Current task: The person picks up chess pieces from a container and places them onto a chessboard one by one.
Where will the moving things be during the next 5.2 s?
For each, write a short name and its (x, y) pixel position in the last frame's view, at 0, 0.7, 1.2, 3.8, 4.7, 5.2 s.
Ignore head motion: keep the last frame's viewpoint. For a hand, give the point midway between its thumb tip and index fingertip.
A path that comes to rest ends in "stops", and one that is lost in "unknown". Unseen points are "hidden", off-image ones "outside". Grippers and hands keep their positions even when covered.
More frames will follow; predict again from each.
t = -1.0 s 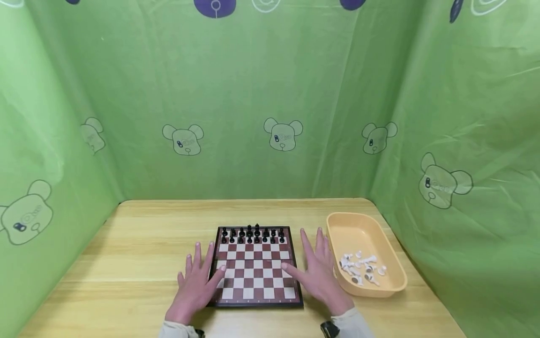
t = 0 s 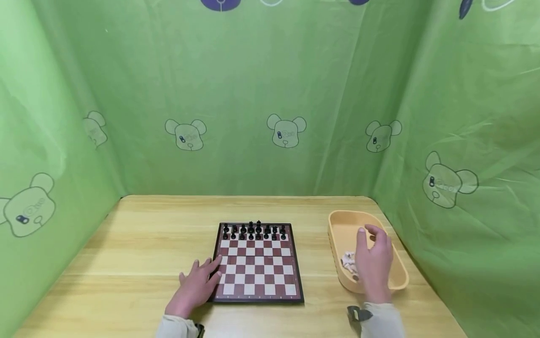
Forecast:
white chess rook: hidden hidden hidden (321, 240) (293, 253) (287, 259)
right hand: (375, 226) (360, 245) (358, 250) (335, 236) (306, 250) (301, 256)

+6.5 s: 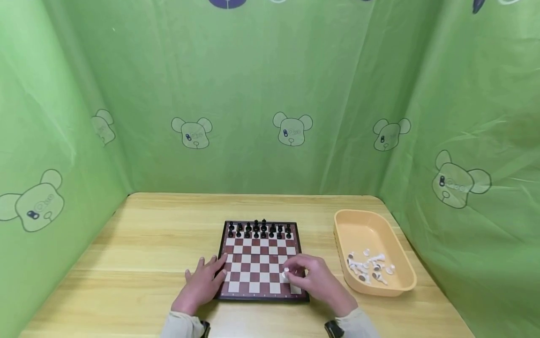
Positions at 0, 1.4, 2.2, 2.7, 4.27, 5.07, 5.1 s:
white chess rook: (284, 276) (283, 283) (295, 285) stops
right hand: (297, 269) (295, 281) (309, 285) (309, 286) (368, 253) (364, 262) (364, 262)

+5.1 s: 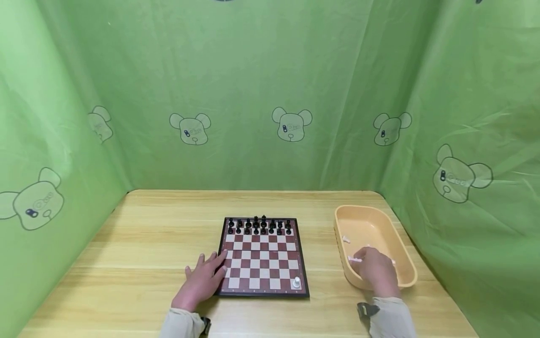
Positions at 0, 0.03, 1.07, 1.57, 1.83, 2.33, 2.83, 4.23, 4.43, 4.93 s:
white chess queen: (356, 260) (356, 260) (351, 253) (361, 235) (358, 229) (342, 231) (321, 237) (280, 261) (278, 264) (273, 269)
right hand: (364, 257) (364, 258) (366, 252) (372, 231) (373, 226) (357, 229) (336, 236) (294, 257) (291, 259) (285, 264)

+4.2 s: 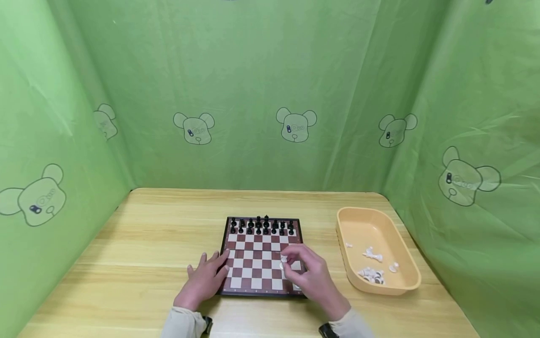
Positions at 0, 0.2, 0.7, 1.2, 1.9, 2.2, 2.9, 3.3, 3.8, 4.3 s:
white chess queen: (283, 262) (280, 265) (275, 270) (270, 273) (262, 275) (259, 277) stops
right hand: (296, 258) (294, 260) (288, 265) (281, 268) (274, 270) (270, 272) (266, 274) (266, 274) (266, 275) (273, 264)

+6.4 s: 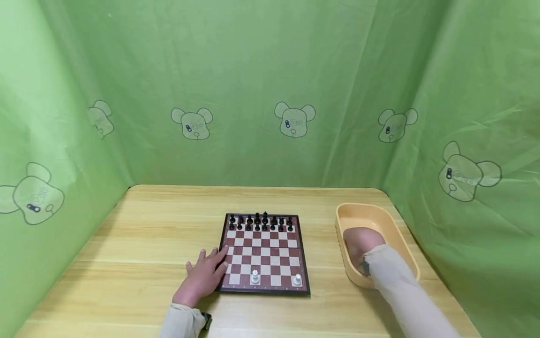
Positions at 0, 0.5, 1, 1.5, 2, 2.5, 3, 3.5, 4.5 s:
white chess king: hidden hidden hidden (364, 245) (356, 221) (337, 208) (327, 207) (308, 213) (277, 236)

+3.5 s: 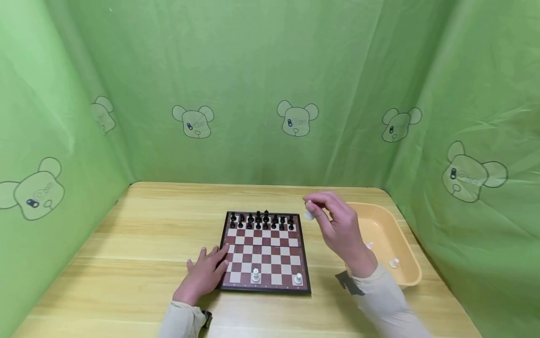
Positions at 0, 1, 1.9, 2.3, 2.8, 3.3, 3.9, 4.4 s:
white chess king: (310, 212) (278, 236) (273, 253) (272, 262) (269, 271) (267, 275) stops
right hand: (319, 203) (289, 228) (282, 247) (282, 257) (279, 267) (277, 270) stops

